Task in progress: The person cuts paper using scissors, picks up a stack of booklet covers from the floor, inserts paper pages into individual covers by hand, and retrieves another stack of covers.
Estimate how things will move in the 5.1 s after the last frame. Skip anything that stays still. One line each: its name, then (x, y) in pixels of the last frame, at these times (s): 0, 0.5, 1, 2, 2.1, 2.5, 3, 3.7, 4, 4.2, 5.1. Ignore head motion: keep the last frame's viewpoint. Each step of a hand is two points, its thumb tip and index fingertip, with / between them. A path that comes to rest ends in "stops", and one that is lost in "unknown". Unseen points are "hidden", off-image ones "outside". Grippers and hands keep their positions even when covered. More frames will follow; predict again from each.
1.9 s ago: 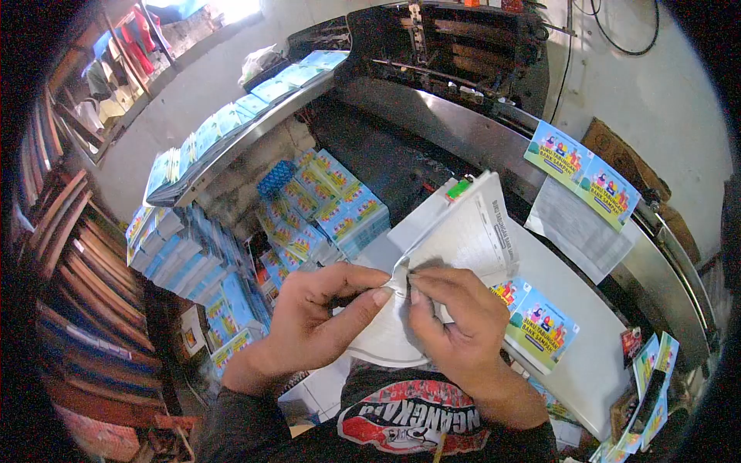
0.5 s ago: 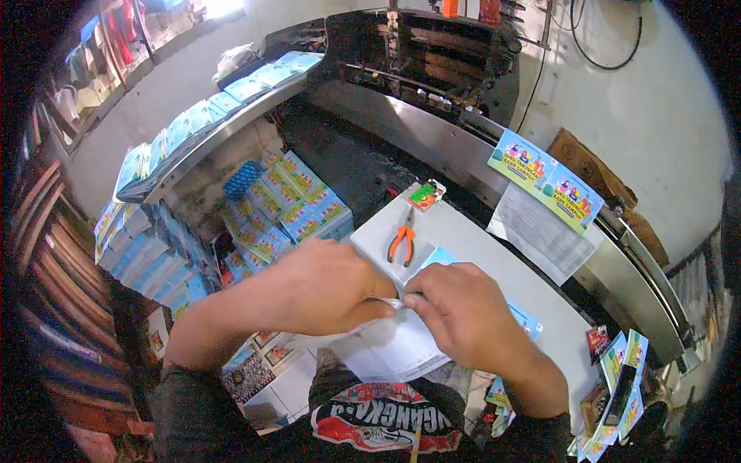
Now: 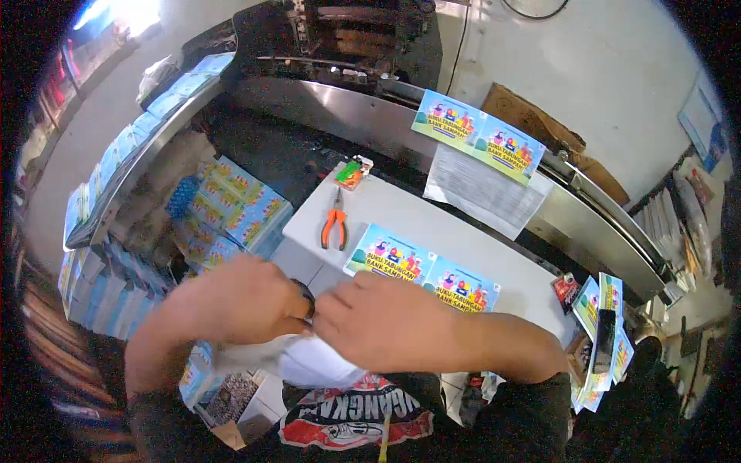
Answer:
orange-handled pliers: (336, 219) (336, 219) (326, 215) (305, 295) (308, 295) (320, 300) (312, 315) (329, 201) (321, 207) (311, 214) (323, 210)
blue illustrated booklet: (315, 357) (300, 375) (271, 334) (250, 331) (252, 332) (253, 333) (232, 344) (238, 335) (223, 324) (215, 321) (356, 296)
left hand: (298, 333)/(287, 320) (299, 357)/(290, 343) (259, 308)/(261, 299) (243, 303)/(242, 301) (245, 301)/(244, 298) (249, 305)/(257, 301) (228, 315)/(236, 311) (216, 312)/(222, 302) (197, 320)/(198, 307) (184, 314)/(185, 306) (288, 266)/(294, 270)
right hand: (346, 338)/(339, 323) (347, 364)/(344, 352) (314, 229)/(339, 206) (321, 313)/(307, 291) (321, 314)/(311, 293) (321, 324)/(315, 304) (301, 339)/(305, 316) (318, 229)/(327, 213) (317, 227)/(326, 209) (297, 240)/(303, 202) (436, 289)/(443, 276)

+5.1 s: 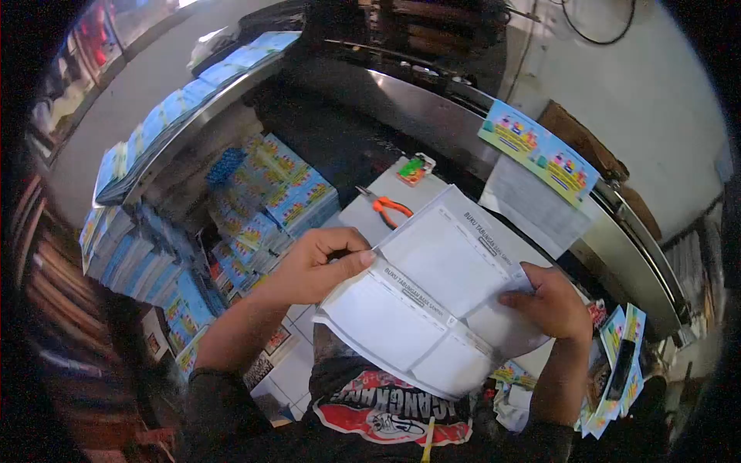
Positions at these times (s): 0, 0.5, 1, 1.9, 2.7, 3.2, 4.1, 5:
blue illustrated booklet: (431, 295) (476, 301) (497, 300) (459, 282) (508, 276) (536, 269) (537, 245) (535, 156)
left hand: (369, 257)/(372, 261) (412, 247)/(412, 242) (417, 241)/(425, 237) (404, 232)/(404, 234) (398, 218)/(397, 194) (384, 182)/(370, 167) (380, 180)/(369, 173) (379, 181)/(367, 174)
right hand: (503, 297)/(508, 285) (548, 315)/(548, 294) (549, 331)/(548, 315) (525, 278)/(529, 270) (571, 280)/(575, 263) (592, 273)/(601, 259) (593, 240)/(600, 227) (490, 100)/(497, 98)

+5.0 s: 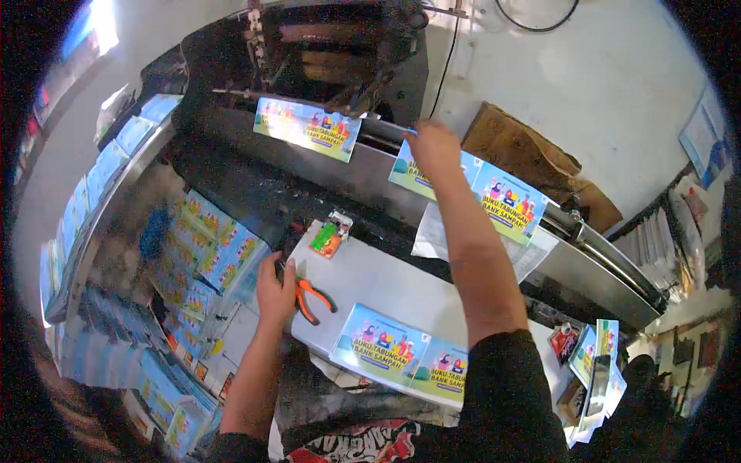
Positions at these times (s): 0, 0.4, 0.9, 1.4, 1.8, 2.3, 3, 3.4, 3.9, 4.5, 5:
blue illustrated booklet: (417, 357) (417, 357) (415, 353) (409, 354) (406, 354) (398, 352) (383, 355) (372, 358) (511, 82) (292, 134) (292, 134)
blue illustrated booklet: hidden hidden hidden hidden hidden hidden hidden hidden (402, 357) (382, 354) (380, 343)
left hand: (290, 264)/(277, 255) (290, 263)/(282, 258) (293, 265)/(280, 255) (303, 264)/(283, 233) (276, 253)/(273, 248) (282, 256)/(277, 252) (287, 256)/(280, 256) stops
right hand: (407, 136)/(416, 130) (417, 145)/(442, 138) (424, 399)/(436, 364) (430, 403)/(440, 373) (437, 399)/(442, 372) (440, 399)/(441, 369) (432, 401)/(440, 372) (428, 402)/(438, 376) (583, 168)/(575, 125) (423, 394)/(431, 359) (496, 328)/(496, 312)

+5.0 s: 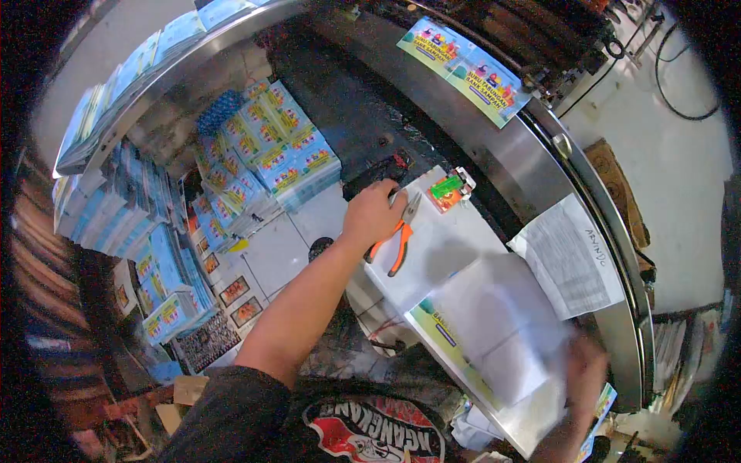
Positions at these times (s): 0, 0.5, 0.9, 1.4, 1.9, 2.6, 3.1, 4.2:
blue illustrated booklet: (500, 330) (465, 71) (465, 71) (465, 71) (465, 71) (465, 71) hidden hidden
blue illustrated booklet: (446, 341) (446, 341) (474, 340) (573, 258) (469, 73) (469, 73) (469, 73) hidden
blue illustrated booklet: hidden hidden hidden (470, 341) (470, 341) (461, 351) (591, 201) (463, 70)
blue illustrated booklet: hidden hidden hidden hidden hidden hidden (470, 339) (589, 247)
right hand: (567, 351)/(572, 337) (578, 281)/(584, 260) (453, 390)/(480, 361) (624, 313)/(627, 297) (552, 304)/(559, 288) (506, 375)/(515, 362) (606, 237)/(606, 219) (639, 302)/(641, 279)

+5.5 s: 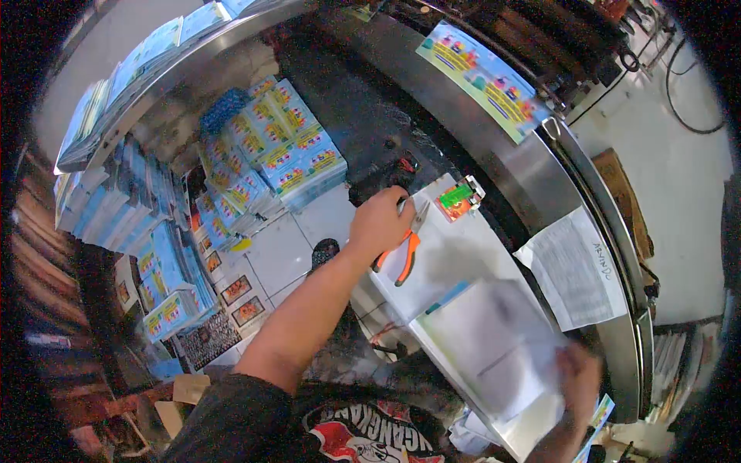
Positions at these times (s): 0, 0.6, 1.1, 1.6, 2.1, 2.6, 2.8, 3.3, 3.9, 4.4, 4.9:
blue illustrated booklet: (492, 347) (600, 218) (600, 218) (600, 218) (600, 218) (600, 218) (600, 218) hidden hidden hidden hidden
blue illustrated booklet: hidden (471, 349) (471, 351) (468, 348) (637, 192) (480, 74) stops
blue illustrated booklet: hidden hidden hidden hidden (473, 357) (469, 350) (471, 351) (464, 363) (596, 222) stops
right hand: (560, 362)/(562, 350) (568, 300)/(574, 284) (450, 402)/(482, 376) (473, 404)/(492, 372) (645, 253)/(647, 222) (449, 403)/(478, 372) (453, 401)/(483, 371) (498, 395)/(502, 382) (575, 289)/(578, 269) (453, 399)/(482, 369) (509, 387)/(506, 376)

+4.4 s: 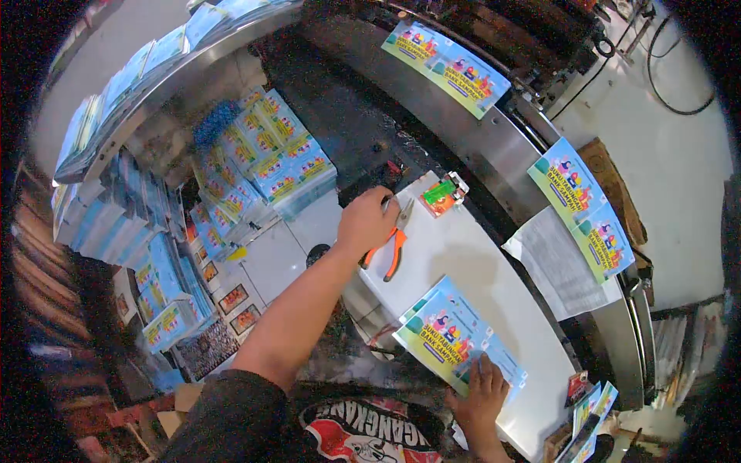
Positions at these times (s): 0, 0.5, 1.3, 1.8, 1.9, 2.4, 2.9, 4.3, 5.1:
blue illustrated booklet: (461, 344) (457, 356) (454, 75) (454, 75) (454, 75) (454, 75) (454, 75) hidden hidden
blue illustrated booklet: hidden hidden (458, 343) (456, 346) (450, 354) (607, 194) (452, 71) stops
left hand: (396, 203)/(388, 196) (390, 200)/(382, 193) (391, 200)/(384, 197) (390, 201)/(382, 196) (391, 201)/(384, 196) (389, 200)/(383, 195) (397, 204)/(389, 201) (391, 191)/(380, 193) (228, 334)/(230, 334)
right hand: (449, 394)/(475, 363) (503, 379)/(499, 368) (493, 350)/(507, 322) (461, 390)/(474, 365) (479, 382)/(487, 364) (622, 240)/(621, 215) (604, 413)/(622, 411) (482, 334)/(502, 318) (438, 277)/(457, 255)

